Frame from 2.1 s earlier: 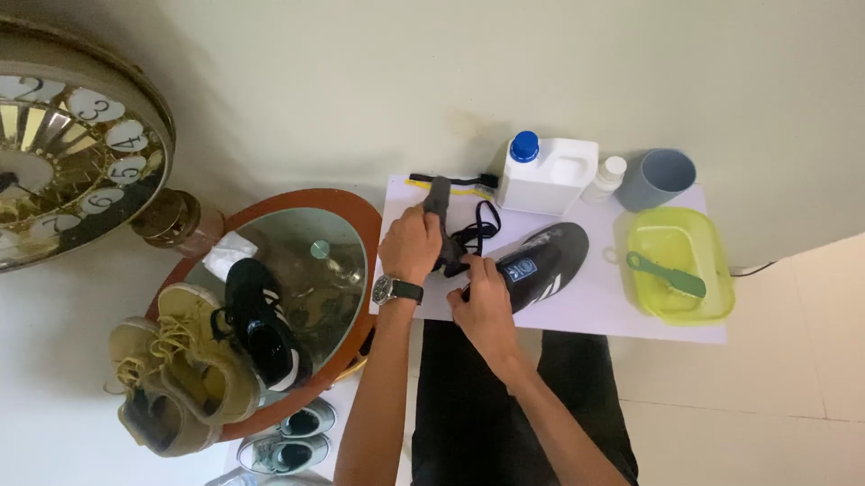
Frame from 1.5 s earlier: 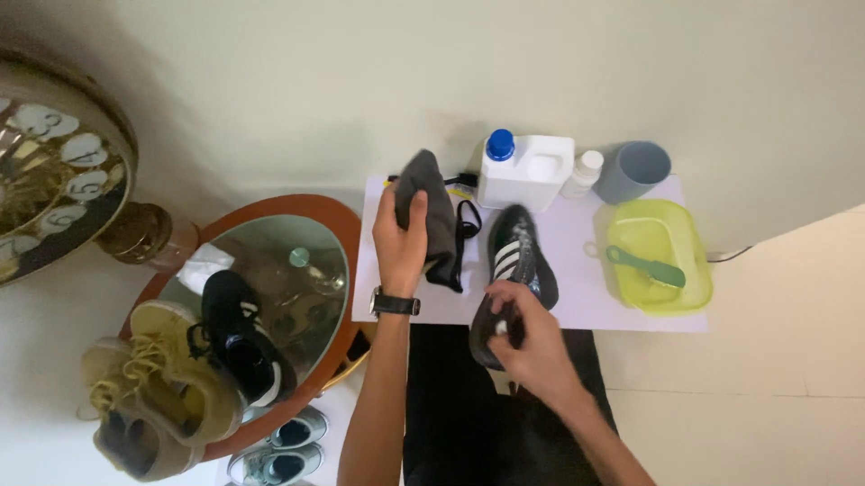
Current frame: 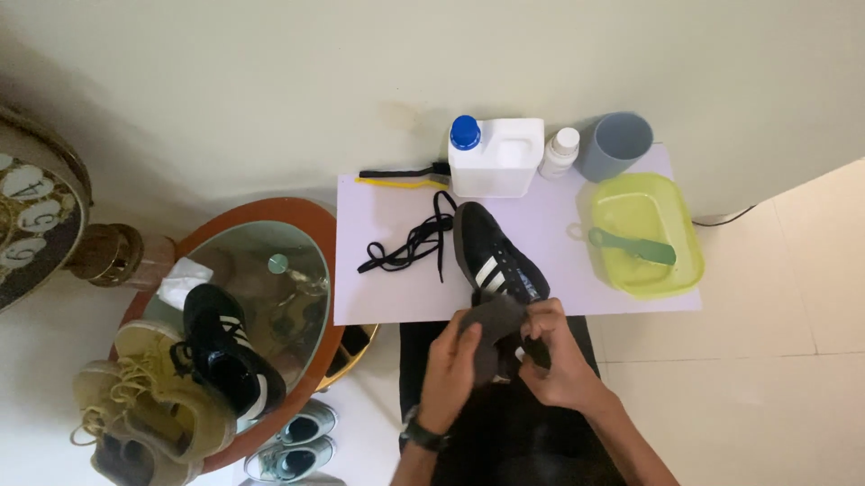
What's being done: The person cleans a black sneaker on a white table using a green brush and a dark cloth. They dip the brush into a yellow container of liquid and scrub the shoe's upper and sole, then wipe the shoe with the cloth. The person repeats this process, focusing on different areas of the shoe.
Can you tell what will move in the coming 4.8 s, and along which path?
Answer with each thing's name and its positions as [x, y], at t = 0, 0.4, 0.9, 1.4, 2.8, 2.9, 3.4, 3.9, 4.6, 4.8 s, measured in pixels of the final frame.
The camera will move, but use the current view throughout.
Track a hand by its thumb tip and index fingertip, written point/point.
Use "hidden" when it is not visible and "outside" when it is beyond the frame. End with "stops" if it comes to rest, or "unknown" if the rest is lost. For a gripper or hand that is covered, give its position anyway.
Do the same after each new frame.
dark grey cloth: [489, 335] [493, 257] [502, 325] [499, 239] [462, 342] [445, 309] [555, 375] [416, 317] [411, 247] [446, 246]
left hand: [476, 325]/[493, 320] [484, 262]/[487, 235] [487, 332]/[503, 318] [492, 234]/[501, 213] [445, 325]/[450, 301] [433, 297]/[435, 278] [544, 395]/[557, 374] [387, 297]/[394, 283] [404, 237]/[402, 218] [442, 245]/[441, 221]
right hand: [536, 356]/[533, 339] [527, 350]/[522, 337] [547, 349]/[552, 334] [522, 351]/[528, 295] [553, 338]/[534, 280] [550, 332]/[523, 275] [547, 288]/[510, 269] [551, 307]/[529, 294] [544, 316]/[518, 292] [542, 320]/[523, 296]

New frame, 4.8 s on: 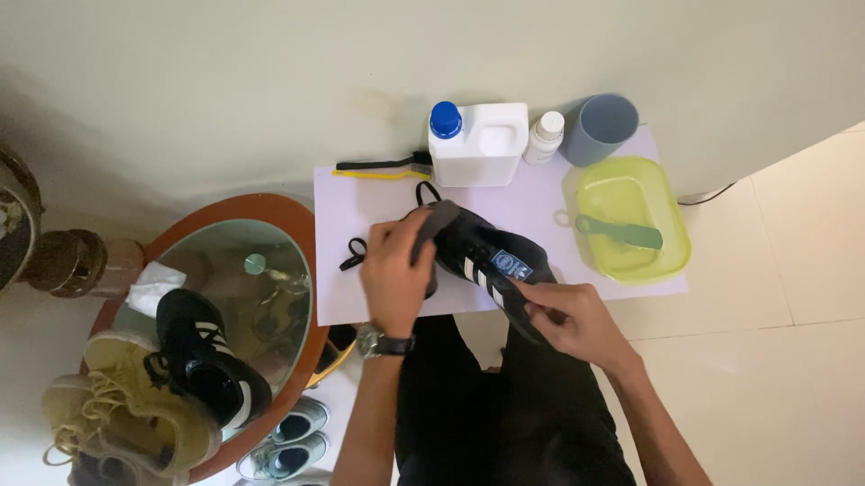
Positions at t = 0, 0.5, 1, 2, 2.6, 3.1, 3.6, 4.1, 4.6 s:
dark grey cloth: [430, 240] [476, 313] [416, 291] [472, 283] [430, 277] [400, 245] [387, 252] stops
left hand: [427, 239]/[424, 214] [474, 301]/[475, 288] [400, 272]/[405, 262] [467, 271]/[466, 254] [427, 243]/[408, 240] [385, 215]/[355, 191] [499, 292]/[478, 242] [491, 286]/[475, 252] [563, 239]/[570, 229]
right hand: [531, 312]/[512, 288] [517, 307]/[501, 277] [508, 311]/[497, 267] [519, 280]/[538, 215] [518, 287]/[520, 220] [499, 268]/[496, 252] [505, 268]/[500, 224] [526, 261]/[518, 231] [527, 278]/[520, 247]

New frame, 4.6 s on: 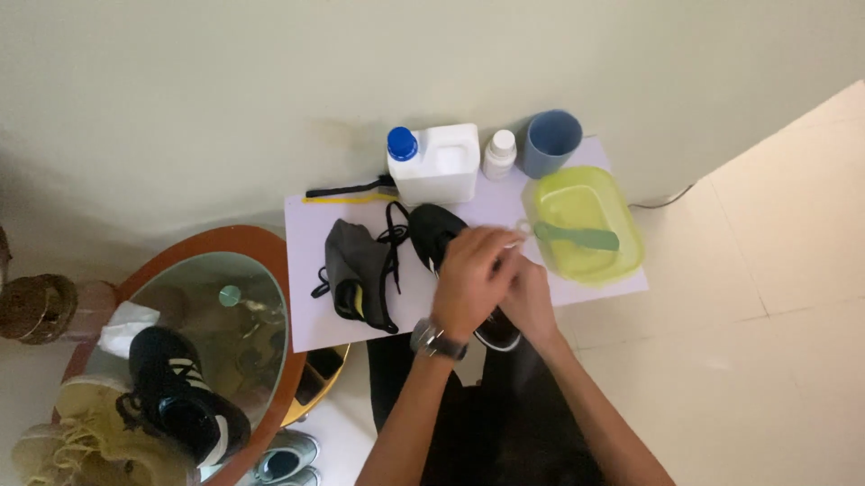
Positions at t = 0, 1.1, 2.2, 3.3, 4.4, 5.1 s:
green brush: [576, 236] [579, 225] [554, 214] [559, 207] [567, 203] [510, 203]
left hand: [520, 249]/[525, 239] [569, 198]/[555, 196] [520, 194]/[520, 203] [519, 189]/[521, 199] [527, 188]/[527, 197] [465, 205]/[483, 210]
right hand: [496, 290]/[487, 260] [630, 235]/[627, 212] [637, 236]/[647, 206] [637, 240]/[642, 212] [634, 239]/[638, 212] [475, 344]/[482, 317]

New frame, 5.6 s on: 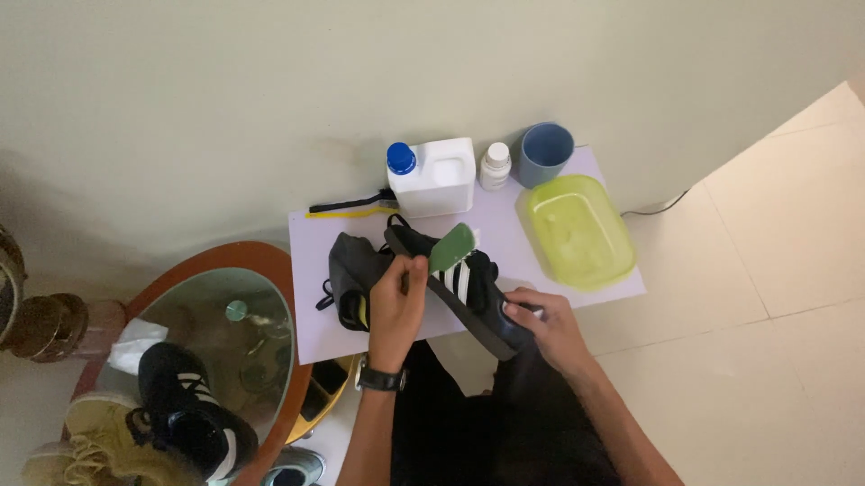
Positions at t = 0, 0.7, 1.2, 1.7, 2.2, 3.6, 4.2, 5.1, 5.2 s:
green brush: [438, 259] [427, 283] [425, 278] [459, 299] [473, 302] [449, 288] [419, 263] [430, 275] [443, 287]
left hand: [417, 252]/[426, 285] [405, 274]/[406, 295] [395, 266]/[403, 296] [434, 283]/[437, 307] [444, 285]/[452, 310] [417, 278]/[423, 312] [386, 259]/[397, 293] [402, 266]/[401, 298] [417, 279]/[408, 307]
right hand: [501, 306]/[496, 303] [533, 260]/[496, 285] [539, 260]/[500, 291] [544, 260]/[503, 289] [541, 255]/[516, 294] [540, 260]/[520, 294] [536, 261]/[516, 298] stops

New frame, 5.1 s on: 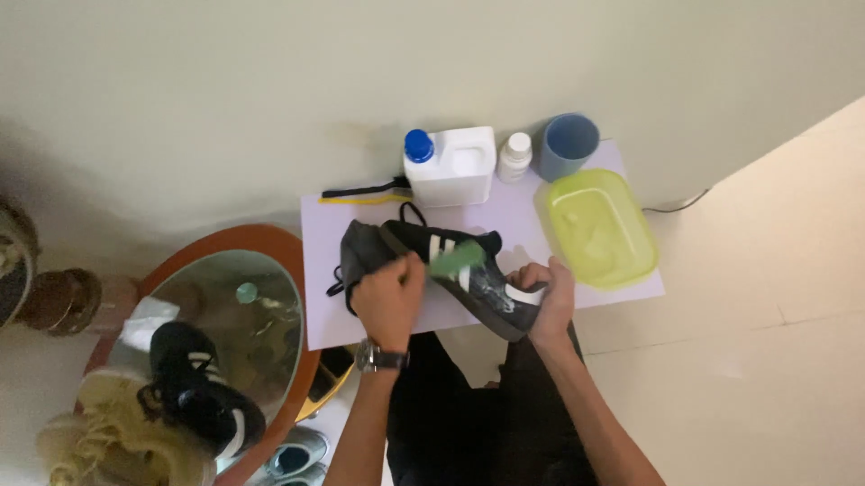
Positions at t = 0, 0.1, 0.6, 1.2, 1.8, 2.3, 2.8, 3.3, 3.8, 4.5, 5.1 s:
green brush: [441, 266] [454, 279] [465, 296] [457, 289] [454, 287] [449, 287] [436, 267] [481, 291] [471, 280] [470, 288] [486, 303]
left hand: [413, 256]/[411, 288] [428, 270]/[417, 298] [445, 277]/[442, 295] [430, 266]/[424, 297] [428, 264]/[422, 299] [429, 264]/[421, 284] [415, 244]/[408, 257] [421, 233]/[412, 248] [452, 264]/[442, 267] [448, 273]/[439, 285] [422, 261]/[414, 273]
right hand: [555, 256]/[530, 293] [551, 254]/[524, 292] [548, 251]/[515, 293] [552, 254]/[515, 290] [548, 247]/[508, 285] [554, 238]/[503, 283] [561, 238]/[515, 283] [562, 238]/[517, 280] [553, 240]/[516, 287] [548, 237]/[513, 289] [554, 243]/[522, 295]

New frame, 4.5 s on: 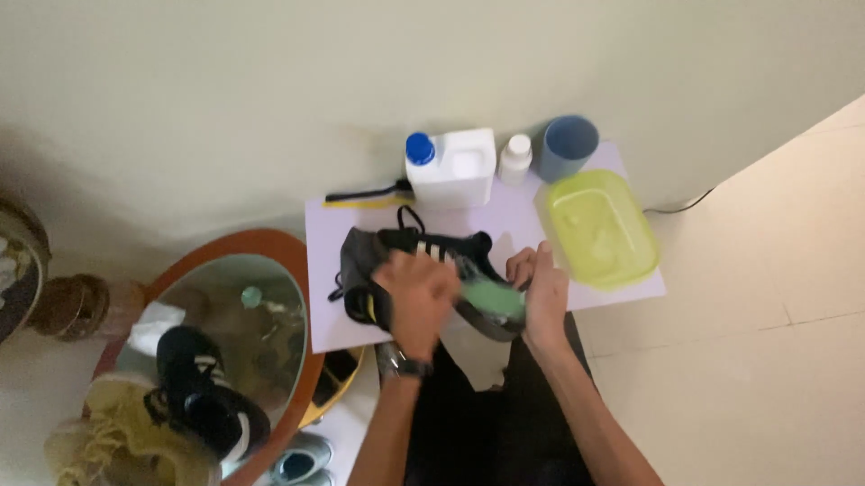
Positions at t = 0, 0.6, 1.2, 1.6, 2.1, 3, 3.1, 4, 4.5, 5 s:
green brush: [474, 292] [490, 306] [451, 280] [459, 286] [441, 278] [422, 264] [465, 294] [415, 258] [427, 261] [470, 301]
left hand: [452, 277]/[444, 288] [426, 265]/[419, 276] [430, 270]/[422, 271] [436, 279]/[430, 271] [415, 268]/[402, 273] [394, 245]/[394, 284] [450, 268]/[434, 300] [388, 253]/[394, 288] [407, 257]/[403, 293] [449, 279]/[431, 319]
right hand: [551, 240]/[516, 292] [556, 246]/[526, 298] [559, 244]/[530, 295] [550, 245]/[533, 289] [547, 245]/[531, 275] [559, 245]/[536, 292] [555, 244]/[534, 291] [528, 250]/[519, 294] [526, 248]/[518, 293] [521, 250]/[513, 286]

